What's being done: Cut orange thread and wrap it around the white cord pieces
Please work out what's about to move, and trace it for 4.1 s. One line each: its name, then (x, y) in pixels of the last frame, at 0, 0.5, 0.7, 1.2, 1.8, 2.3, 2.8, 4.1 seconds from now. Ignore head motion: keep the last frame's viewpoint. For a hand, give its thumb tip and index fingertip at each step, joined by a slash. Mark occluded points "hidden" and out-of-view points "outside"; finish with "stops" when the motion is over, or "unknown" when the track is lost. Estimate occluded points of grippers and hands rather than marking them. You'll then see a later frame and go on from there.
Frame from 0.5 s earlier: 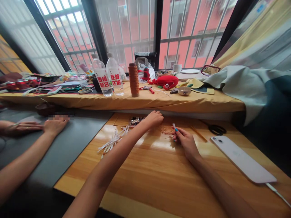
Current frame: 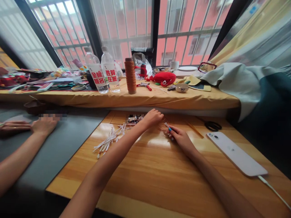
small bundle of white cord pieces: (168, 127) (168, 127) (168, 127) (156, 138) (157, 136) (159, 135) (151, 145) (156, 142)
cut length of orange thread: (163, 122) (170, 101) (159, 99) (150, 155) (152, 154) (153, 143) stops
left hand: (160, 118)/(160, 119) (159, 99)/(160, 98) (155, 91)/(155, 93) (155, 134)/(155, 142) (153, 137)/(157, 142) (153, 138)/(157, 142) (148, 143)/(150, 145) (151, 147)/(154, 149)
right hand: (168, 129)/(164, 125) (169, 130)/(164, 124) (170, 130)/(165, 124) (158, 137)/(152, 134) (158, 133)/(159, 143) (160, 132)/(159, 136) (154, 144)/(153, 149) (156, 138)/(160, 145)

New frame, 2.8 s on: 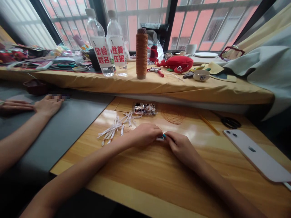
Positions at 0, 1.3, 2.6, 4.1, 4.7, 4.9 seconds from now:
small bundle of white cord pieces: (161, 138) (167, 135) (160, 140) (163, 136) (165, 137) (165, 135)
left hand: (158, 135)/(159, 137) (161, 140)/(164, 142) (158, 140)/(161, 144) (158, 135)/(164, 136) (160, 133)/(165, 131) (161, 129)/(166, 124)
right hand: (165, 137)/(163, 142) (169, 131)/(172, 139) (165, 140)/(164, 145) (166, 134)/(168, 142) (166, 137)/(170, 143) (167, 135)/(171, 142)

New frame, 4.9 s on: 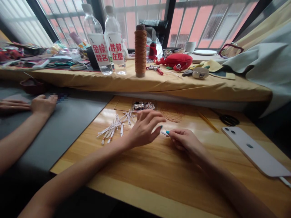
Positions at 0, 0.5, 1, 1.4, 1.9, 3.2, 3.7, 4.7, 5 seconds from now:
small bundle of white cord pieces: (165, 133) (167, 134) (177, 134) (177, 137) (176, 136) (178, 139) (179, 140) (165, 134) (177, 144)
left hand: (161, 127)/(165, 122) (166, 135)/(167, 133) (166, 133)/(165, 133) (166, 133)/(165, 133) (166, 133)/(166, 134) (165, 134)/(169, 132) (166, 134)/(167, 137) (158, 136)/(160, 136) (162, 139)/(168, 140)
right hand: (166, 133)/(171, 139) (167, 130)/(169, 138) (175, 129)/(170, 118) (175, 129)/(171, 121) (177, 132)/(172, 130) (173, 135)/(169, 133) (173, 136)/(169, 134) (169, 136)/(167, 137) (172, 132)/(169, 134)

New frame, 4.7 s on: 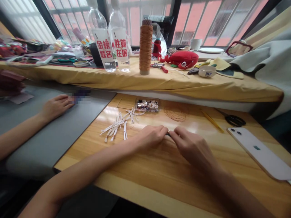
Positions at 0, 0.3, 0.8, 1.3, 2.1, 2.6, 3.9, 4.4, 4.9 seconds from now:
small bundle of white cord pieces: (170, 134) (183, 144) (175, 133) (175, 138) (168, 129) (183, 138) (171, 133) (168, 131) (171, 130)
cut length of orange thread: (168, 133) (174, 135) (167, 133) (172, 133) (168, 128) (174, 133) stops
left hand: (163, 136)/(164, 135) (167, 138)/(172, 140) (160, 130)/(165, 131) (165, 139)/(169, 140) (162, 129)/(164, 131) (168, 133)/(171, 137) (170, 134)/(172, 134) (171, 135)/(172, 135) (171, 132)/(171, 132)
right hand: (174, 136)/(171, 137) (177, 132)/(174, 134) (170, 139)/(168, 141) (177, 134)/(178, 137) (174, 136)/(170, 136) (177, 131)/(172, 133) (176, 136)/(173, 141) (174, 131)/(173, 138) (176, 131)/(171, 134)

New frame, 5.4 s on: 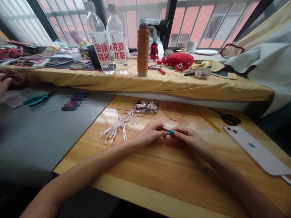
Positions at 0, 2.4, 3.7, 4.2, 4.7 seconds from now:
small bundle of white cord pieces: (167, 130) (176, 134) stops
white smartphone with charging cable: (255, 148) hidden (267, 156) stops

